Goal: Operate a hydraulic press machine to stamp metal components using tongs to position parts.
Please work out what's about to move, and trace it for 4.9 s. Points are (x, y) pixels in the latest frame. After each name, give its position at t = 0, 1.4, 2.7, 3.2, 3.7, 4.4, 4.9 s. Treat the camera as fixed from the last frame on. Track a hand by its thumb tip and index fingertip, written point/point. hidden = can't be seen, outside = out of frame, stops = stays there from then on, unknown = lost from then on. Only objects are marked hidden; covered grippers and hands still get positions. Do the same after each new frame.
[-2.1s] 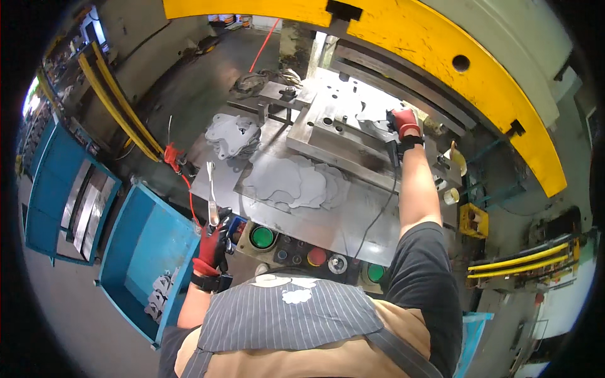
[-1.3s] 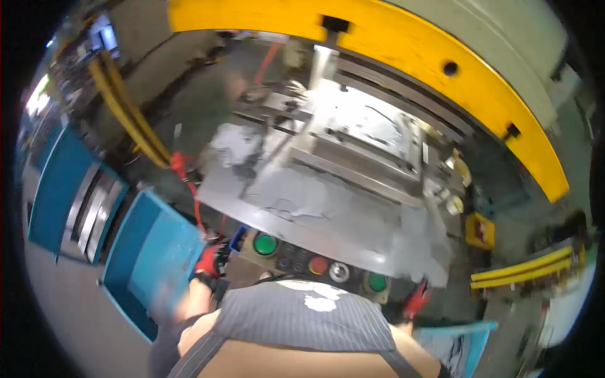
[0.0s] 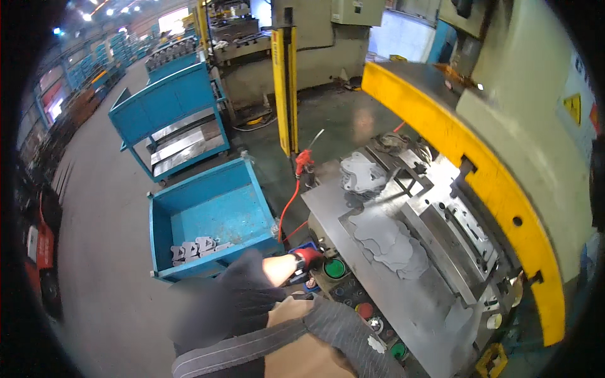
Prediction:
metal tongs: hidden (432, 208) (355, 219) (358, 230) (373, 234) (366, 224) (355, 238)
flat metal blank: hidden hidden (457, 314) (434, 335) (428, 343) (446, 358) (475, 218)
left hand: (325, 259)/(325, 261) (430, 224)/(430, 205) (339, 236)/(341, 231) (343, 248)/(346, 241) (357, 252)/(361, 246) (351, 244)/(355, 236) (335, 258)/(341, 245)
right hand: (425, 310)/(434, 305) (407, 333)/(414, 329) (443, 320)/(459, 318) (392, 343)/(420, 335) (414, 340)/(422, 360) (435, 377)/(436, 372) (488, 227)/(484, 227)

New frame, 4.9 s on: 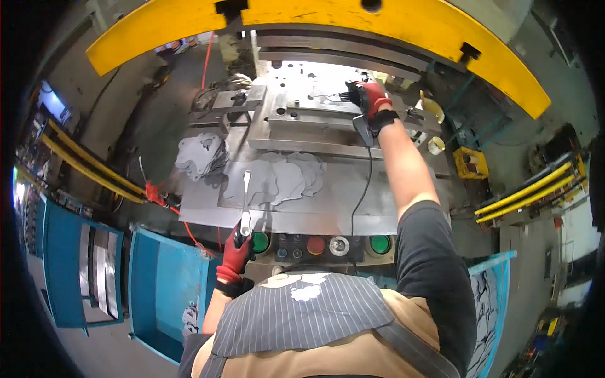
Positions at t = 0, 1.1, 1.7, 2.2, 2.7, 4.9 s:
metal tongs: (246, 206) hidden hidden hidden (257, 147) (249, 173)
flat metal blank: (331, 91) (198, 153) stops
left hand: (249, 237)/(242, 222) (244, 249)/(244, 245) (256, 238)/(252, 239) (222, 248)/(229, 243) (258, 176)/(264, 164) (238, 201)/(235, 186)
right hand: (351, 87)/(348, 90) (397, 257)/(399, 248) (382, 249)/(386, 245) (389, 247)/(395, 242) (373, 216)/(380, 210) (276, 179)/(282, 154)

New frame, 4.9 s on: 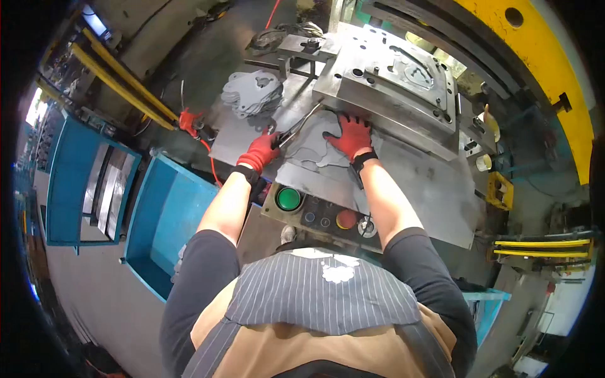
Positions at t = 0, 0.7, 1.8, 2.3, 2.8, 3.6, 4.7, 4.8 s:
metal tongs: (298, 125) (352, 151) (262, 166) (274, 162) (245, 187) (258, 171) (227, 177) (223, 179)
pile of flat metal blanks: (323, 142) (345, 146) (369, 160) (376, 163) stops
thin oil brush: hidden hidden hidden (486, 168) (484, 162) (489, 171) (423, 66) (420, 66)
left hand: (279, 150)/(279, 134) (327, 166)/(333, 155) (260, 197)/(260, 181) (278, 190)/(274, 181) (260, 212)/(257, 204) (277, 201)/(279, 199) (242, 200)/(240, 194) (239, 203)/(237, 197)
right hand: (327, 139)/(340, 115) (376, 153)/(380, 142) (338, 165)/(336, 134) (483, 173)/(491, 177) (482, 164)/(485, 164) (491, 185)/(494, 185) (432, 73)/(438, 70) (431, 73)/(436, 69)

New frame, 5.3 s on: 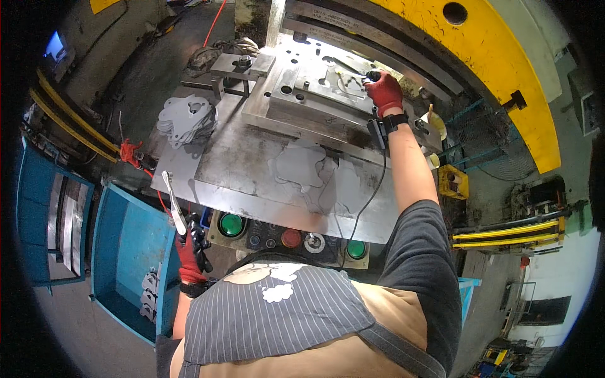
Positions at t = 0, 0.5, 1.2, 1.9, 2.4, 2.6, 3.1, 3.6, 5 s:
metal tongs: (175, 205) (171, 209) (174, 208) (175, 199) (194, 201) (193, 209) (195, 211) (216, 184) (161, 214)
flat metal blank: hidden hidden hidden hidden hidden hidden hidden (341, 182) (342, 78)
thin oil brush: (353, 75) (351, 72) (353, 72) (380, 83) (436, 163) (431, 161) (435, 166) stops
left hand: (191, 227)/(191, 221) (186, 233)/(181, 227) (189, 230)/(186, 224) (192, 222)/(192, 217) (211, 230)/(208, 218) (213, 237)/(212, 229) (214, 235)/(214, 227) (224, 216)/(224, 206) (182, 231)/(180, 226)
right hand: (367, 81)/(372, 77) (363, 80)/(371, 76) (365, 79)/(371, 75) (397, 98)/(393, 96) (444, 171)/(445, 172) (437, 164)/(438, 165) (387, 189)/(394, 179) (342, 197)/(367, 167) (356, 120)/(364, 108)

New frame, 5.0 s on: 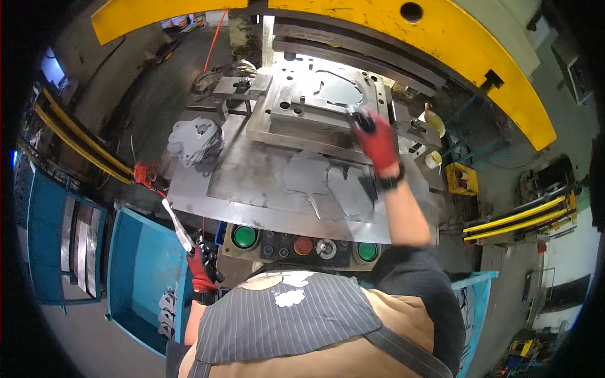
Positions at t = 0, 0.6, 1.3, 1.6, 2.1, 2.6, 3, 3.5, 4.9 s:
metal tongs: (179, 227) hidden hidden hidden (149, 249) (309, 112) (323, 103) (217, 157) (186, 230)
flat metal blank: (338, 90) (338, 90) (338, 90) (338, 90) (338, 90) (338, 90) (343, 89) (220, 126) (193, 137)
flat metal blank: (350, 190) (350, 190) (350, 190) (350, 190) (346, 185) (367, 205) (408, 227) (388, 211) (334, 88)
left hand: (199, 242)/(197, 238) (234, 239)/(235, 233) (240, 232)/(237, 230) (216, 248)/(216, 245) (168, 255)/(171, 251) (302, 139)/(302, 122) (331, 115)/(327, 107) (229, 184)/(218, 169) (202, 255)/(202, 250)
right hand: (355, 126)/(361, 114) (370, 255)/(374, 246) (370, 251)/(374, 240) (383, 255)/(388, 251) (351, 205)/(372, 177) (377, 210)/(379, 198) (412, 247)/(409, 240) (400, 227)/(396, 221) (348, 80)/(351, 66)

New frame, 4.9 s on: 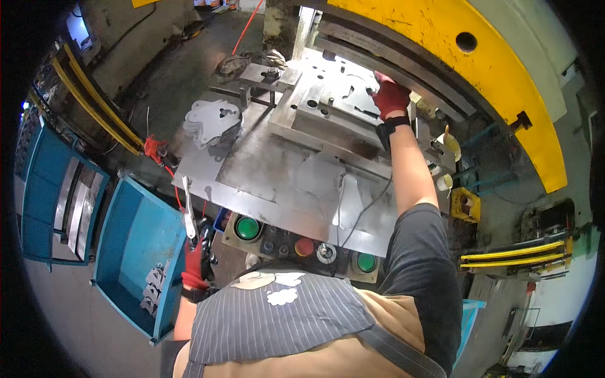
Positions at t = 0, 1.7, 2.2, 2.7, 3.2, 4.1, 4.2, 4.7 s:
metal tongs: (189, 211) hidden hidden (194, 221) (343, 115) (334, 130) (332, 135) (311, 192)
flat metal blank: (364, 96) hidden (372, 99) (372, 99) (372, 99) (368, 103) (369, 106) (358, 149)
left hand: (201, 238)/(202, 234) (247, 222)/(240, 221) (223, 220)/(222, 219) (208, 235)/(213, 236) (328, 140)/(331, 128) (315, 164)/(321, 156) (313, 172)/(320, 161) (277, 231)/(287, 209)
right hand: (378, 91)/(384, 78) (365, 264)/(372, 259) (374, 268)/(375, 263) (389, 255)/(389, 253) (373, 253)/(377, 249) (378, 254)/(383, 249) (377, 252)/(383, 247) (371, 202)/(376, 187)

